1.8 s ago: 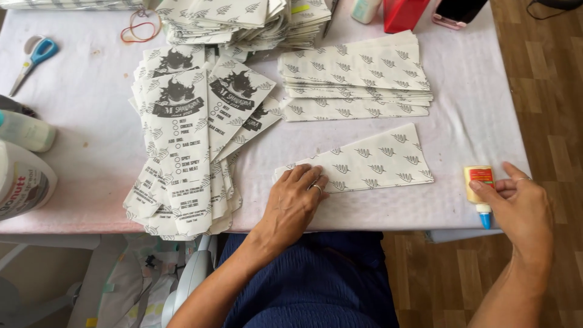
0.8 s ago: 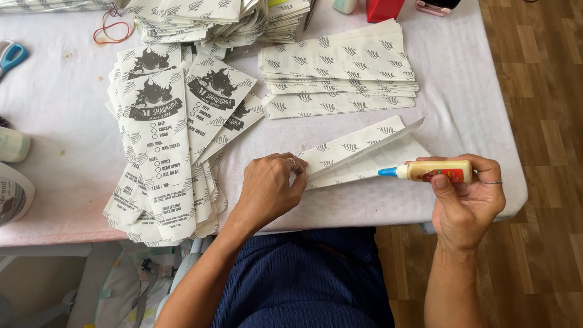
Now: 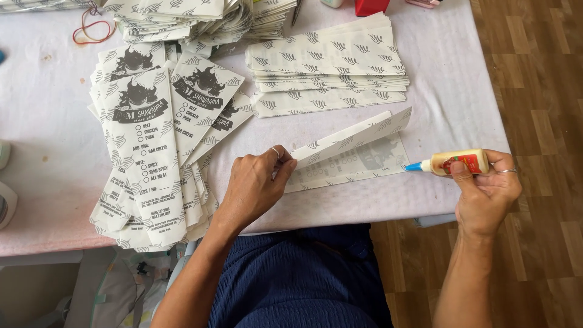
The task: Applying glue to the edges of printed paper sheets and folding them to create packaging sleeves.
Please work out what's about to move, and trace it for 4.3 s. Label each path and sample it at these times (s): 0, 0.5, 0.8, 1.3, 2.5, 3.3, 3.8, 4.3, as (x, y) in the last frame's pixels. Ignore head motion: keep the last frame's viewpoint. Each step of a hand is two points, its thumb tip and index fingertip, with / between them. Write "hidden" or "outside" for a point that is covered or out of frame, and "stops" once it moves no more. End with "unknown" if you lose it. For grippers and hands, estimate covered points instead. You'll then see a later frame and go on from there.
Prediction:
small glue bottle with blue tip: (453, 164) (375, 175) (302, 183) (465, 165) (460, 167) stops
left hand: (291, 162)/(284, 167) (290, 157)/(284, 165) (283, 155)/(284, 160) (299, 188)/(298, 184) (297, 189)/(301, 187) (315, 181)/(312, 179) (314, 177)/(322, 163) (318, 180)/(320, 158)
right hand: (454, 161)/(473, 161) (376, 175)/(392, 169) (305, 185)/(321, 181) (469, 153)/(487, 139) (373, 171)/(368, 174) (355, 173)/(361, 176) (383, 169)/(379, 167) (379, 165)/(374, 165)

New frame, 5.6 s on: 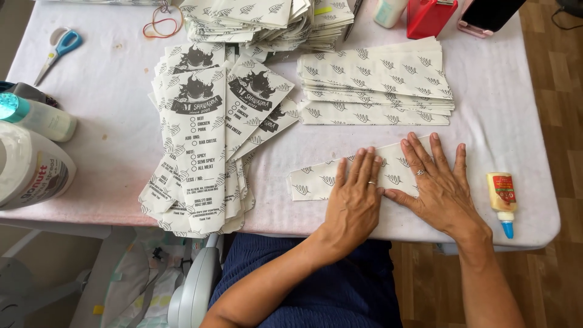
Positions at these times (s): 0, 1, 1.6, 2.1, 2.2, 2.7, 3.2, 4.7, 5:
small glue bottle with blue tip: (502, 199) (502, 199) (502, 199) (502, 199) (502, 199) (502, 199) (507, 199) (483, 194) (479, 200)
printed paper sleeve: (369, 175) (376, 170) (374, 176) (353, 219) (332, 189) (211, 125) (209, 132) stops
printed paper sleeve: hidden hidden hidden (373, 72) (373, 72) (371, 171) (375, 171) (382, 166) (379, 169)
left hand: (374, 190)/(379, 156) (373, 223)/(355, 170) (376, 239)/(354, 174) (320, 231)/(327, 225) (294, 202)/(300, 176) (196, 141)/(185, 126) (335, 190)/(337, 174) (327, 165)/(321, 164) (327, 168)/(322, 166)
right hand: (388, 191)/(406, 138) (354, 231)/(360, 159) (421, 170)/(432, 133) (413, 103)/(415, 85) (403, 102)/(401, 74) (407, 198)/(388, 187) (496, 195)/(517, 183) (495, 194)/(497, 191) (491, 200)/(496, 196)

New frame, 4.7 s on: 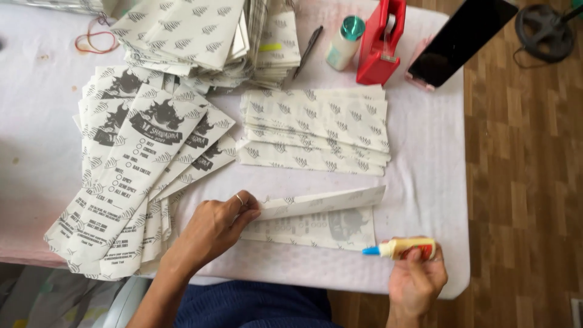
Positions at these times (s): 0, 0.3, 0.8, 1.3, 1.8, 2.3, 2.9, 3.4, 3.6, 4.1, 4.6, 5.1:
small glue bottle with blue tip: (405, 249) (403, 251) (410, 257) (406, 261) (373, 255) (259, 240) (422, 250) stops
printed paper sleeve: (312, 217) (309, 219) (310, 217) (309, 222) (307, 223) (307, 216) (304, 222) (300, 221) stops
left hand: (258, 211)/(252, 209) (259, 213)/(255, 210) (258, 210)/(255, 207) (257, 210)/(254, 210) (253, 211)/(252, 208) (257, 202)/(257, 200) (259, 239)/(262, 235) (260, 242)/(263, 239) (260, 241)/(263, 238) (256, 245)/(263, 240) (273, 250)/(272, 239) (285, 227)/(286, 195)
right hand: (416, 250)/(418, 246) (413, 253)/(419, 248) (415, 260)/(427, 262) (404, 260)/(423, 262) (372, 254)/(389, 253) (254, 239)/(266, 233) (424, 244)/(443, 231) (339, 247)/(336, 247) (341, 245)/(337, 246) (341, 248)/(335, 242) (294, 236)/(301, 233) (320, 243)/(359, 195)

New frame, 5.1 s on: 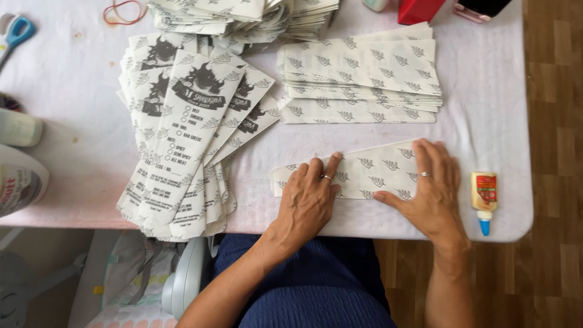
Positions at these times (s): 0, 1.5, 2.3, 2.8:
small glue bottle with blue tip: (484, 198) (484, 198) (484, 198) (499, 204)
printed paper sleeve: (353, 174) (343, 223) (197, 129) (193, 137)
printed paper sleeve: hidden (361, 65) (352, 171) (353, 171)
left hand: (337, 185)/(336, 153) (314, 228)/(323, 208) (178, 135)/(162, 122) (311, 192)/(321, 180)
right hand: (374, 198)/(414, 144) (389, 99)/(397, 66) (422, 196)/(411, 175) (489, 200)/(500, 199)

